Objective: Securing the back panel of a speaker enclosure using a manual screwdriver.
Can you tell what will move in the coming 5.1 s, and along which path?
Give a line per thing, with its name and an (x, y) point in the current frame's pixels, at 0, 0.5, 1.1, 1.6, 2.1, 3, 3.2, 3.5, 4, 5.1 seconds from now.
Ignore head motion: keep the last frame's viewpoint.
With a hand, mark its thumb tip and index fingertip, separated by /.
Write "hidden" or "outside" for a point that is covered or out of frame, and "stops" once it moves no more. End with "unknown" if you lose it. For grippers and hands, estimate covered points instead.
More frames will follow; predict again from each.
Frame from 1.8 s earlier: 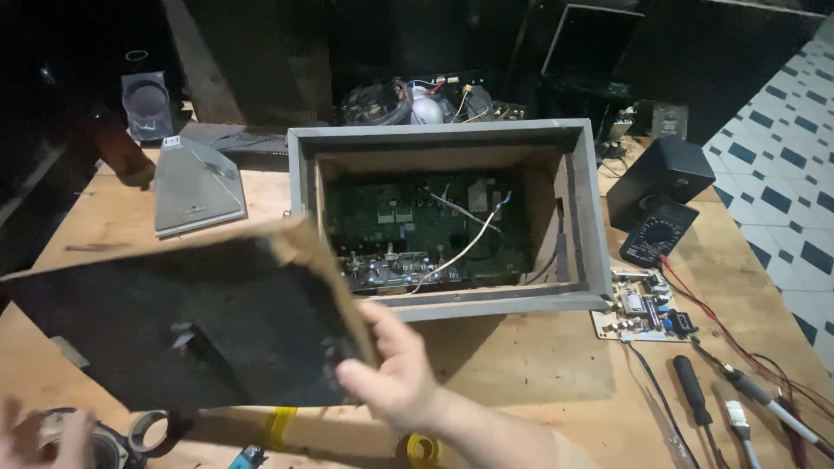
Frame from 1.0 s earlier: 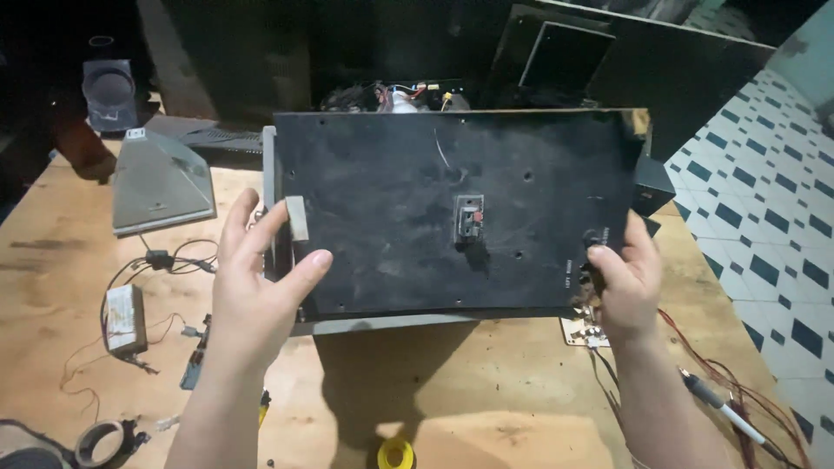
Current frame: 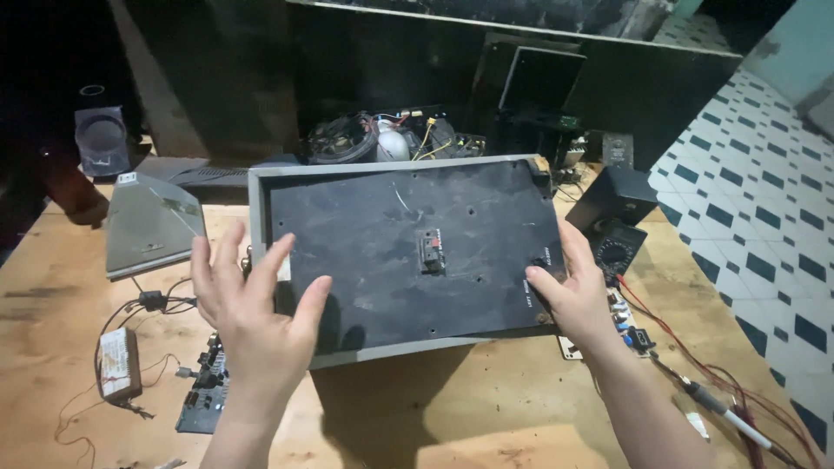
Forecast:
black speaker back panel: (420, 257) (406, 255) stops
left hand: (327, 280)/(290, 242) (426, 268)/(424, 236) (431, 259)/(427, 238) (425, 259)/(422, 242) (424, 263)/(424, 246) (424, 260)/(421, 248) (427, 260)/(427, 247) (433, 252)/(426, 246) (423, 247)/(424, 253) (422, 248)/(404, 261)
right hand: (526, 270)/(549, 216) (523, 269)/(549, 217) (547, 252)/(550, 215) (545, 256)/(544, 224) (541, 256)/(547, 223) (547, 261)/(542, 228) (546, 261)/(539, 241) (543, 270)/(528, 255) (544, 274)/(528, 255) (534, 273)/(525, 257)

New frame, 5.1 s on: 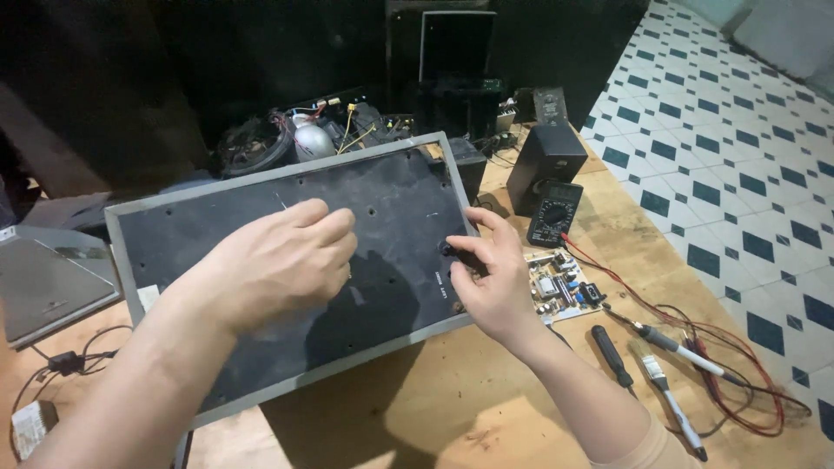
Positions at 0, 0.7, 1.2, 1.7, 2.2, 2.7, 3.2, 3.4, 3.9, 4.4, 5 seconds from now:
left hand: (329, 259)/(314, 276) (328, 269)/(285, 277) (330, 251)/(315, 281) (336, 250)/(317, 274) (312, 287)/(289, 290) (444, 340)/(441, 323) (475, 318)/(475, 316) (475, 326)/(476, 313) (474, 344)/(479, 313) (472, 350)/(485, 332) (472, 355)/(476, 334)
right hand: (459, 260)/(447, 245) (457, 264)/(451, 242) (453, 263)/(448, 239) (449, 266)/(445, 240) (446, 269)/(446, 239) (427, 207)/(413, 175) (477, 212)/(452, 187) (479, 215)/(446, 186) (460, 236)/(446, 232) (380, 262)/(338, 256) (355, 286)/(347, 270)

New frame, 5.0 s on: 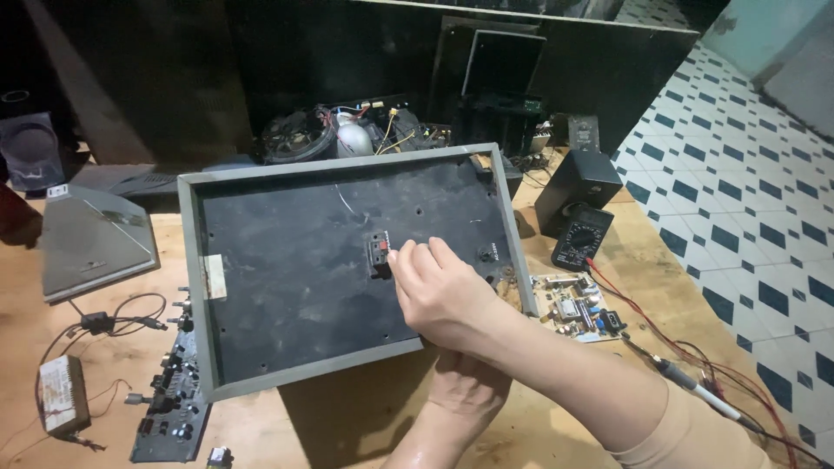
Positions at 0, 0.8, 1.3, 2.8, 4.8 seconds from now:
left hand: (495, 361)/(502, 341) (484, 356)/(494, 346) (496, 360)/(505, 347) (494, 367)/(508, 352) (503, 444)/(515, 431)
right hand: (400, 277)/(392, 261) (406, 264)/(385, 249) (431, 281)/(390, 244) (424, 287)/(382, 250) (415, 312)/(381, 283)

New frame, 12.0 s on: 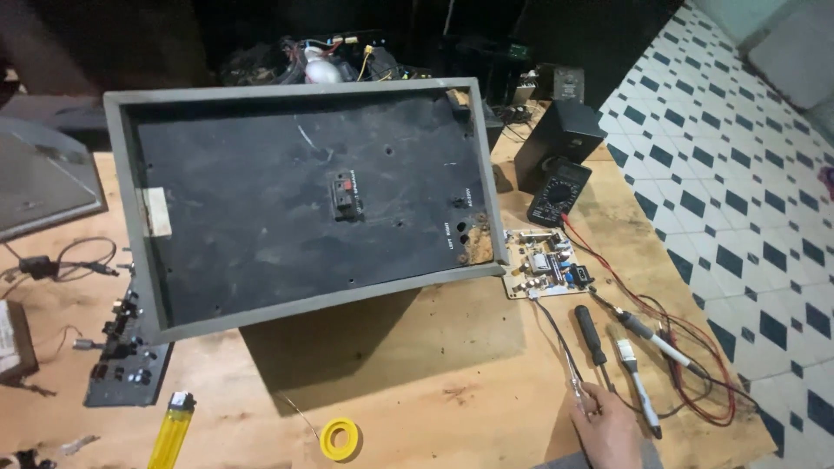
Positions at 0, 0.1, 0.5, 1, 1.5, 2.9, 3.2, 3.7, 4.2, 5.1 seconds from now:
clear-handled tester screwdriver: (581, 397) (585, 403) (585, 395) (519, 388) (565, 369) (511, 310) (511, 308) (504, 301) (492, 304) (491, 304)
small dark screw: hidden hidden (413, 238) (415, 230) (417, 223) (430, 260) (433, 256) (438, 260) (411, 247) (421, 244)
right hand: (574, 402)/(584, 388) (575, 411)/(585, 394) (595, 401)/(596, 400) (506, 389)/(503, 365) (562, 376)/(562, 365) (522, 318)/(518, 306) (522, 319)/(518, 304) (509, 309)/(516, 295) (510, 321)/(510, 311) (501, 319)/(505, 311)

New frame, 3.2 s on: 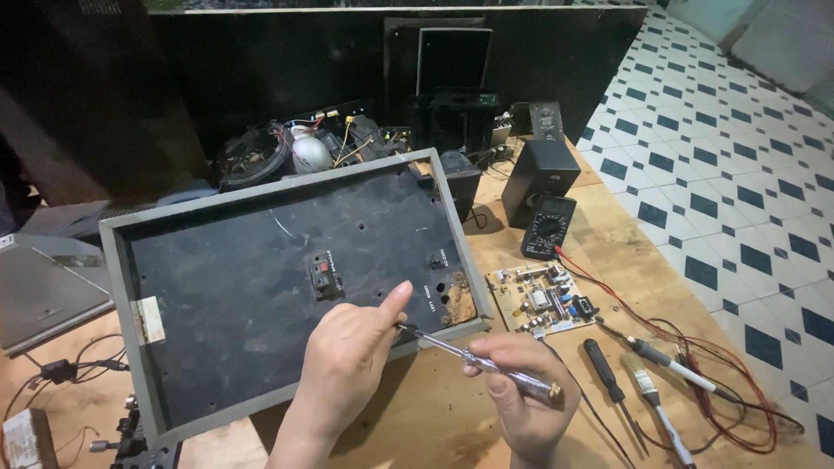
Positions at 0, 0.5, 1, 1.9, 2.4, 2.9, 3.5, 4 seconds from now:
clear-handled tester screwdriver: (485, 363) (480, 356) (466, 362) (466, 361) (465, 358) (472, 350) (501, 343) (502, 343)
small dark screw: (399, 324) (403, 327) (378, 318) (385, 314) (384, 315) (387, 293) stops
left hand: (389, 320)/(401, 290) (390, 318)/(406, 289) (367, 316)/(360, 267) (371, 316)/(372, 272) (370, 312)/(376, 272) (367, 296)/(379, 290) (355, 294)/(368, 304) (356, 296)/(368, 311)
right hand: (496, 374)/(492, 358) (485, 364)/(490, 348) (485, 377)/(485, 367) (477, 376)/(480, 366) (476, 373)/(480, 364) (478, 365)/(484, 354) (513, 355)/(516, 348) (512, 356)/(515, 349)

